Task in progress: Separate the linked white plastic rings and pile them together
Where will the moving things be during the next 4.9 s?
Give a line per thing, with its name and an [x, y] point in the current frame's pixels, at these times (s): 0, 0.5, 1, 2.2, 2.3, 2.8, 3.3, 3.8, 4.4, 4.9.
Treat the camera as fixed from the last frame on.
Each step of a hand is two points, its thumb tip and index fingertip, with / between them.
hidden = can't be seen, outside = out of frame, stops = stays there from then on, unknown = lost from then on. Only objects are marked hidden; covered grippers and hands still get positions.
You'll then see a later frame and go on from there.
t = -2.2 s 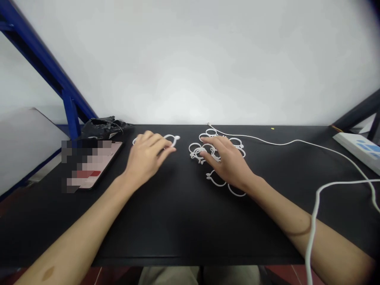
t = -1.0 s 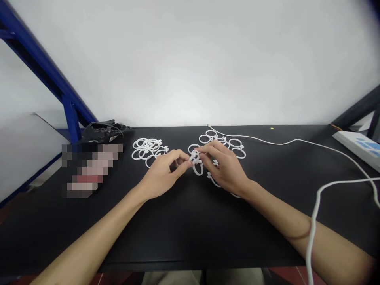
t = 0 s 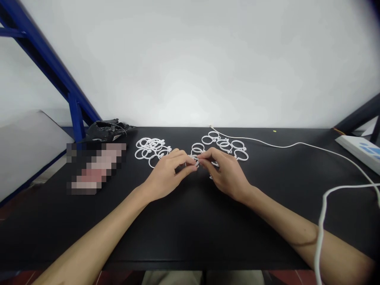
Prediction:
white plastic ring: [192, 162] [193, 152] [181, 151] hidden hidden hidden hidden hidden hidden hidden
white plastic ring: [197, 162] [193, 164] [195, 156] [199, 163] [196, 164] [186, 160] [195, 159] [194, 164] [194, 163] [185, 159]
left hand: [196, 166]/[196, 170] [193, 154]/[193, 158] [179, 144]/[179, 153] [193, 159]/[194, 156] [192, 158]/[194, 158] [183, 153]/[181, 156] [193, 161]/[187, 162] [196, 171]/[195, 170] [195, 170]/[194, 171] [190, 162]/[190, 150]
right hand: [201, 159]/[200, 162] [193, 173]/[194, 168] [202, 161]/[200, 162] [196, 173]/[197, 158] [195, 176]/[195, 158] [204, 158]/[200, 159] [202, 161]/[199, 158] [203, 161]/[198, 158] [203, 163]/[198, 161] [201, 163]/[197, 151]

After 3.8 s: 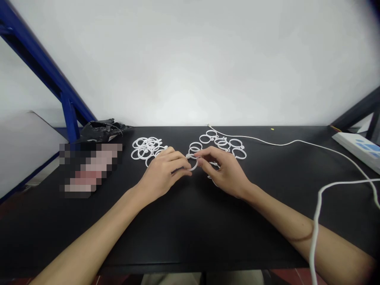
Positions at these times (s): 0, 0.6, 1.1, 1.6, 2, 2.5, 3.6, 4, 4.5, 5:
white plastic ring: [191, 163] [190, 163] [182, 159] hidden hidden hidden hidden hidden hidden hidden
white plastic ring: hidden hidden hidden [195, 153] [195, 158] [191, 151] [172, 147] hidden hidden hidden
white plastic ring: [196, 147] [196, 147] [196, 147] [196, 147] [196, 147] [194, 151] [194, 153] [194, 156] [187, 160] [188, 161]
left hand: [192, 170]/[191, 170] [191, 170]/[190, 170] [186, 161]/[187, 149] [147, 139]/[146, 134] [171, 155]/[185, 148] [189, 163]/[189, 148] [176, 152]/[174, 141] [159, 147]/[155, 135] [187, 169]/[192, 151] [189, 165]/[191, 155]
right hand: [200, 161]/[194, 157] [199, 162]/[194, 160] [197, 162]/[193, 150] [200, 162]/[199, 156] [200, 162]/[199, 164] [198, 160]/[197, 161] [195, 162]/[192, 145] [198, 162]/[196, 161] [199, 160]/[191, 160] [197, 162]/[193, 156]

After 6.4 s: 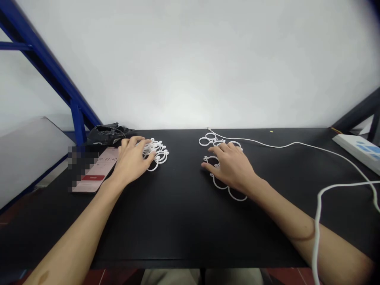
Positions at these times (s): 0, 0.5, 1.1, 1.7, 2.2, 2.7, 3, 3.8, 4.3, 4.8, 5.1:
white plastic ring: [212, 162] [208, 160] [195, 159] [188, 165] [186, 167] [189, 165] [188, 164] hidden hidden hidden hidden
white plastic ring: hidden hidden hidden hidden hidden [202, 150] [202, 150] [202, 150] [194, 155] [186, 164] [186, 165]
left hand: [154, 151]/[151, 143] [166, 152]/[167, 143] [191, 165]/[190, 166] [185, 160]/[182, 171] [184, 160]/[181, 173] [190, 170]/[187, 174] [191, 171]/[189, 171] [138, 148]/[145, 150] [163, 150]/[165, 143] [191, 173]/[192, 153] [191, 172]/[192, 156]
right hand: [205, 164]/[210, 152] [203, 159]/[203, 158] [194, 163]/[195, 161] [197, 165]/[195, 150] [202, 159]/[196, 155] [196, 162]/[191, 157] [196, 161]/[194, 163] [205, 159]/[204, 150] [202, 159]/[198, 154] [197, 164]/[193, 163] [196, 164]/[191, 163]

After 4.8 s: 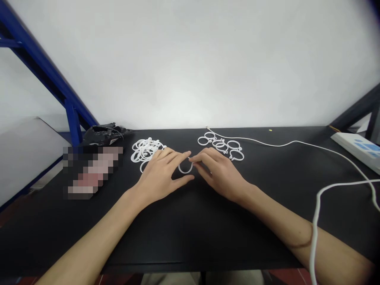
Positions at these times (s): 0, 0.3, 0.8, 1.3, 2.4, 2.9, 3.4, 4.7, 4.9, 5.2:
white plastic ring: [219, 182] [219, 182] [219, 181] [198, 167] [189, 170] hidden hidden hidden hidden hidden
white plastic ring: [239, 193] [239, 193] [239, 193] [239, 193] [239, 193] [239, 193] [224, 185] [187, 171] [187, 176] [188, 170]
left hand: [191, 173]/[191, 153] [190, 172]/[191, 156] [160, 155]/[160, 144] [175, 159]/[178, 148] [193, 177]/[195, 159] [156, 158]/[148, 149] [156, 159]/[147, 146] [191, 173]/[189, 166] [190, 172]/[187, 174] [194, 176]/[192, 161]
right hand: [196, 165]/[192, 164] [195, 164]/[190, 163] [219, 177]/[213, 172] [204, 166]/[206, 164] [198, 171]/[194, 171] [218, 174]/[218, 169] [215, 178]/[214, 175] [200, 169]/[194, 168] [197, 173]/[194, 173] [198, 171]/[195, 170]

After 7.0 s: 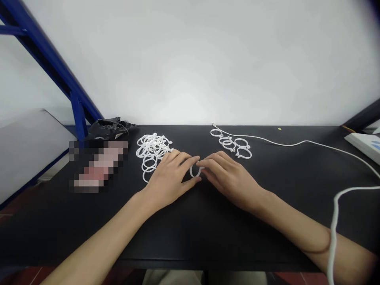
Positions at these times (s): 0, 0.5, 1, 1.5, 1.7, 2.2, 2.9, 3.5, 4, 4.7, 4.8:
white plastic ring: [195, 169] [194, 170] [185, 161] [169, 158] [169, 158] [169, 158] hidden hidden hidden hidden hidden
white plastic ring: [216, 133] [216, 133] [216, 133] [216, 133] [216, 133] [216, 130] [199, 159] [196, 166] hidden hidden hidden
left hand: [198, 176]/[201, 160] [197, 175]/[197, 162] [188, 165]/[190, 152] [164, 174]/[160, 148] [161, 175]/[154, 145] [166, 159]/[161, 135] [202, 165]/[202, 152] [202, 171]/[199, 159] [168, 154]/[162, 146] [171, 156]/[162, 143] [172, 155]/[163, 143]
right hand: [206, 172]/[198, 168] [203, 171]/[199, 170] [203, 166]/[199, 154] [205, 166]/[202, 158] [206, 166]/[203, 159] [217, 134]/[220, 133] [210, 162]/[205, 158] [206, 166]/[202, 166] [217, 153]/[216, 149] [241, 144]/[236, 139] [239, 146]/[235, 140]

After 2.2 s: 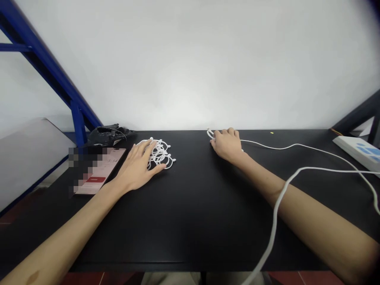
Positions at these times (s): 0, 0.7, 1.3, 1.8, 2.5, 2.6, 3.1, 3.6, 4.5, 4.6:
white plastic ring: [211, 135] [193, 164] [190, 170] hidden hidden hidden hidden hidden hidden hidden
white plastic ring: [220, 145] [220, 145] [220, 145] [220, 145] [220, 145] [220, 145] [218, 146] [188, 165] [189, 176] [190, 172]
left hand: [163, 164]/[157, 141] [197, 170]/[196, 157] [196, 175]/[193, 164] [164, 159]/[159, 151] [167, 161]/[159, 148] [168, 160]/[160, 148] [179, 161]/[177, 155] [191, 172]/[191, 155] [189, 169]/[192, 158] [193, 174]/[192, 160]
right hand: [212, 139]/[214, 137] [203, 166]/[199, 163] [200, 170]/[196, 170] [211, 157]/[210, 153] [234, 149]/[230, 143] [232, 150]/[228, 144] [221, 148]/[220, 148] [199, 171]/[193, 172] [198, 173]/[191, 170] [200, 169]/[194, 167]

